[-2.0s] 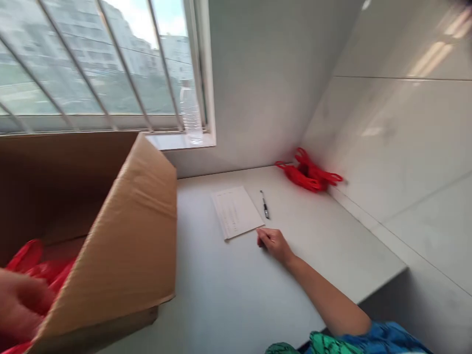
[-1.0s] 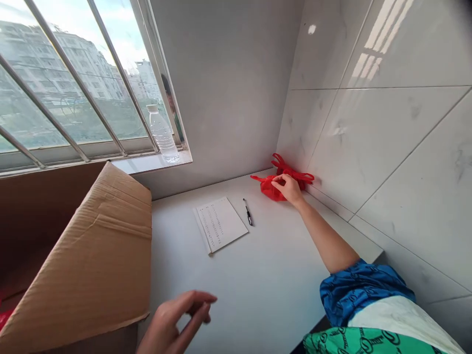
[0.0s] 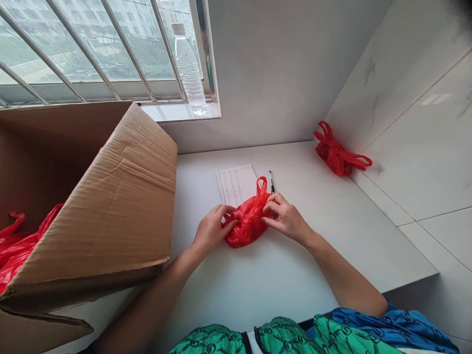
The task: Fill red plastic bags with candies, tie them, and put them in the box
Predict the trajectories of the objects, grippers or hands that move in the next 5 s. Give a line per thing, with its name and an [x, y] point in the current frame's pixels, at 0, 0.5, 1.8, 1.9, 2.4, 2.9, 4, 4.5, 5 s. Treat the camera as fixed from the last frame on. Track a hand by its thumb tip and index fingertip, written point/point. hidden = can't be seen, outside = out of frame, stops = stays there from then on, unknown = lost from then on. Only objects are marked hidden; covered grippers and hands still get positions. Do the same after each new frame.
red plastic bag of candies: [249, 220] [249, 222] [250, 216] [250, 216] [250, 217] [250, 217] [249, 217] [249, 221] [252, 211]
left hand: [235, 220]/[235, 214] [235, 216]/[239, 206] [256, 237]/[253, 207] [256, 237]/[253, 208] [256, 237]/[252, 209] [256, 237]/[251, 209] [254, 236]/[251, 209] [239, 231]/[241, 207] [245, 215]/[244, 217]
right hand: [263, 220]/[265, 218] [262, 215]/[262, 204] unknown

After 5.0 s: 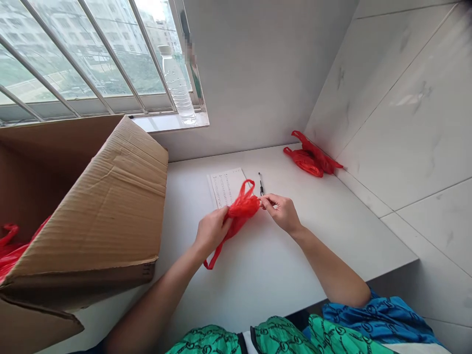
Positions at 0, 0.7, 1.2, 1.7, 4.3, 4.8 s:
red plastic bag of candies: [240, 211] [238, 221] [238, 224] [236, 221] hidden hidden
right hand: [263, 199]/[259, 205] [250, 211]/[245, 210] [251, 208]/[246, 211] [244, 222]/[240, 213] [238, 229]/[234, 229] [290, 171]/[290, 168]

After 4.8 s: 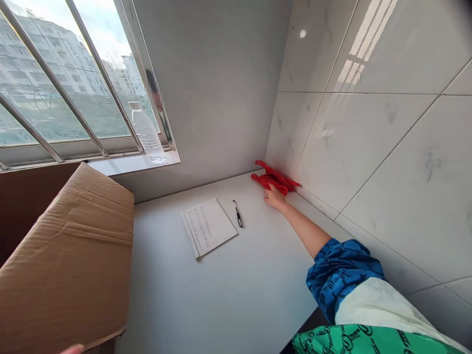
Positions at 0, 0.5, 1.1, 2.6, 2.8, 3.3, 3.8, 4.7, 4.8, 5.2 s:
red plastic bag of candies: [271, 184] [261, 200] [221, 254] [218, 241] [217, 243] [215, 254] [205, 256] [231, 262] stops
right hand: [262, 196]/[262, 193] [260, 185]/[263, 182] [230, 240]/[226, 227] [231, 235]/[226, 233] [231, 238]/[226, 233] [224, 253]/[223, 243] [227, 246]/[224, 233] [237, 233]/[218, 237] stops

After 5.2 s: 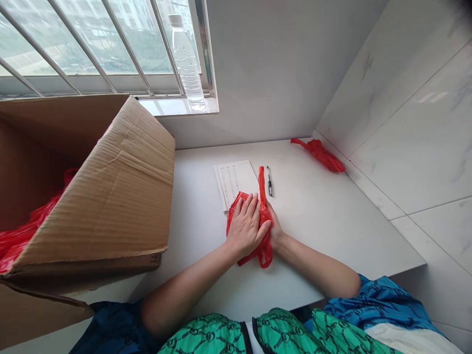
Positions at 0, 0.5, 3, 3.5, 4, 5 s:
red plastic bag of candies: [324, 156] [324, 156] [324, 156] [324, 156] [319, 153] [243, 198]
left hand: [269, 221]/[263, 200] [261, 214]/[256, 206] unknown
right hand: [263, 199]/[246, 199] [272, 194]/[244, 204] [252, 198]/[245, 201] [310, 164]/[309, 162] [324, 148]/[322, 149] [254, 200]/[253, 202]

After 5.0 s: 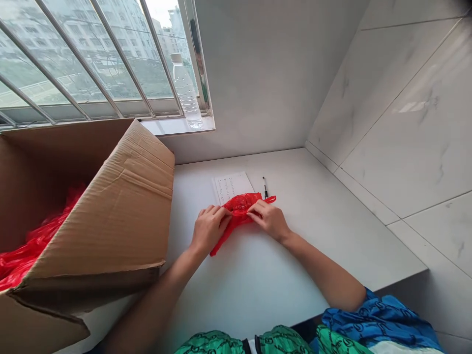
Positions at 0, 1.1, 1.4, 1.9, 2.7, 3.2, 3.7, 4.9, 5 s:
red plastic bag of candies: [240, 209] [251, 216] [251, 217] [251, 217] [245, 223] [249, 222] [252, 234] stops
left hand: [226, 215]/[227, 218] [218, 230]/[231, 221] [229, 245]/[238, 256] [237, 220]/[230, 217] [230, 238]/[229, 220] [233, 231]/[229, 229] [226, 225]/[223, 235] [235, 236]/[227, 236] [234, 236]/[225, 240]
right hand: [251, 211]/[251, 213] [277, 206]/[276, 201] [250, 223]/[249, 222] [255, 234]/[257, 202] [251, 225]/[249, 215] [238, 242]/[237, 236] [248, 223]/[257, 238] [245, 233]/[241, 227] [246, 233]/[243, 232]

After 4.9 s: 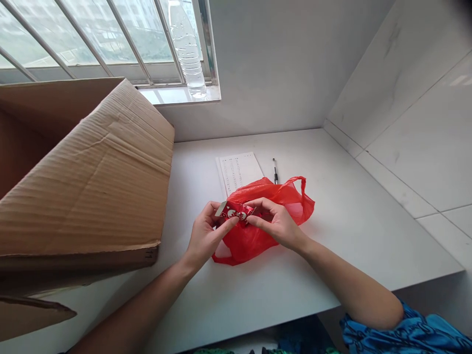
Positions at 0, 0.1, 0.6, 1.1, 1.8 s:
red and white candy packet: [235, 213] [238, 214] [243, 222] [239, 215] [243, 211]
left hand: [238, 218]/[229, 218] [237, 218]/[227, 223] [230, 212]/[228, 229] [227, 209]/[224, 225] [235, 216]/[230, 230]
right hand: [251, 215]/[245, 209] [251, 216]/[248, 214] [256, 208]/[259, 216] [256, 207]/[260, 224] [260, 202]/[264, 219]

